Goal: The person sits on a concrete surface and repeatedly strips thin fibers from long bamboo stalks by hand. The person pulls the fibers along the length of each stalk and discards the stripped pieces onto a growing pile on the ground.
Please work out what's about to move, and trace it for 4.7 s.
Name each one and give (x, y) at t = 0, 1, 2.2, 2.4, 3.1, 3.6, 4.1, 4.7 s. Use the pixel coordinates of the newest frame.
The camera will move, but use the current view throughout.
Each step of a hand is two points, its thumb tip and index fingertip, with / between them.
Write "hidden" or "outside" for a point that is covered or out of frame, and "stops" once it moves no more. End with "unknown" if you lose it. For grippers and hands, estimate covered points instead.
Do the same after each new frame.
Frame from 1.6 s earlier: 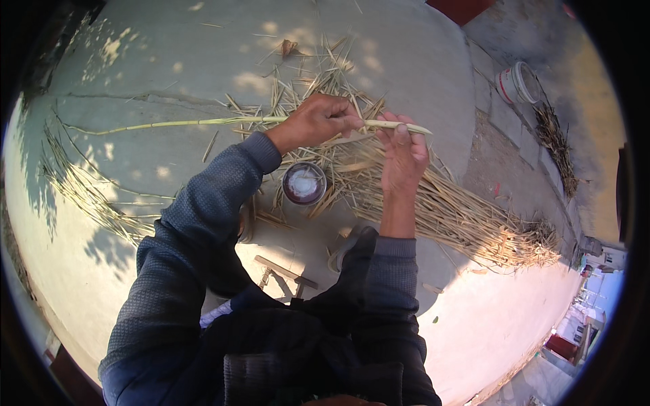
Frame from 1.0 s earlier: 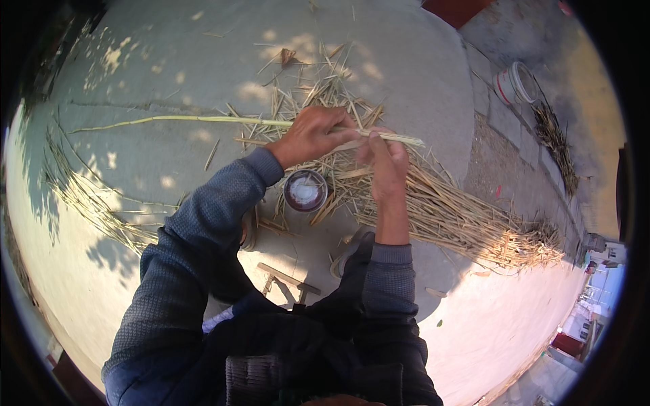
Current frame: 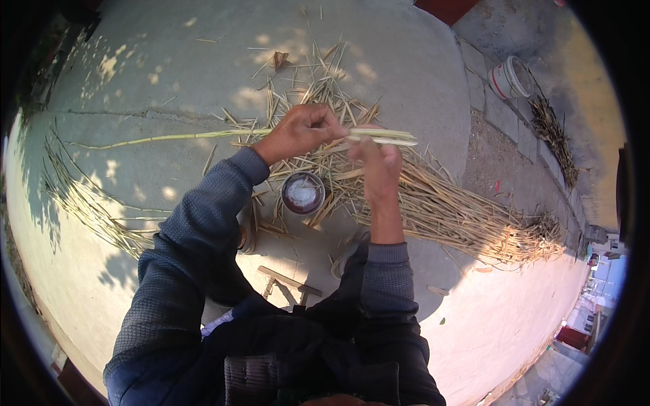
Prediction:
pale green peeled bamboo stalk: (242, 132) (198, 159) (100, 213) (101, 238) (105, 243) hidden hidden hidden
left hand: (344, 134)/(334, 133) (320, 145)/(301, 155) (155, 213)/(150, 209) (150, 245)/(145, 242) (129, 257)/(127, 257) (242, 171)/(242, 151) (282, 204)/(279, 191) (268, 215)/(271, 201)
right hand: (364, 135)/(358, 128) (345, 153)/(334, 136) (335, 175)/(340, 158) (333, 183)/(338, 166) (350, 199)/(353, 185) (331, 214)/(334, 217) (289, 199)/(286, 203) (378, 211)/(381, 205)

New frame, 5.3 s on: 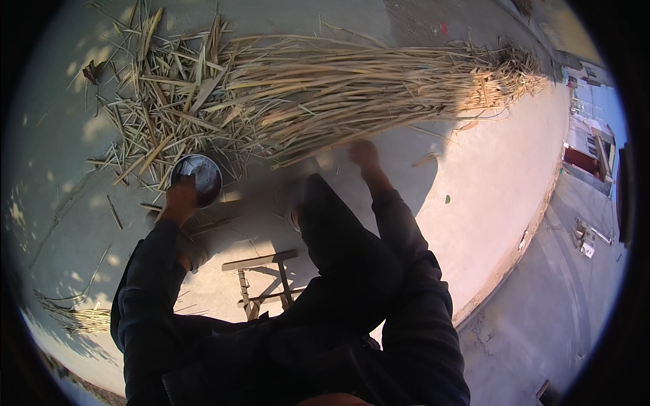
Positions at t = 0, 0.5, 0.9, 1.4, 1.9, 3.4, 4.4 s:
long tan bamboo stalk with dry sheath: (366, 135) (377, 135) (371, 111) (272, 182) (166, 183) (113, 141) (120, 138)
left hand: (190, 189)/(191, 180) (195, 186)/(195, 186) (133, 130)/(126, 125) (54, 282)/(30, 269) (113, 236)/(80, 213) (77, 197)/(60, 179) (44, 216)/(33, 213)
right hand: (352, 145)/(354, 141) (369, 135)/(368, 138) (353, 109)/(352, 108) (292, 113)/(284, 89) (157, 172)/(154, 147) (237, 80)/(230, 92) (210, 79)/(207, 85)

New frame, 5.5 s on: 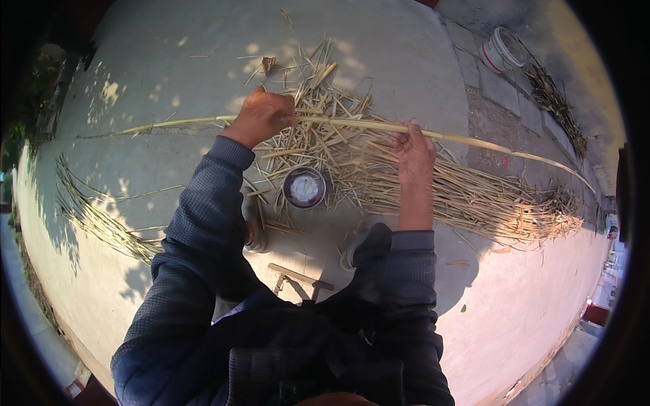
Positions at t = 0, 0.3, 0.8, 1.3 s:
long tan bamboo stalk with dry sheath: (361, 124) (361, 125) (358, 127) (345, 124)
left hand: (291, 123)/(284, 116) (318, 136)/(316, 125) (312, 99)/(297, 87) (288, 130)/(283, 118)

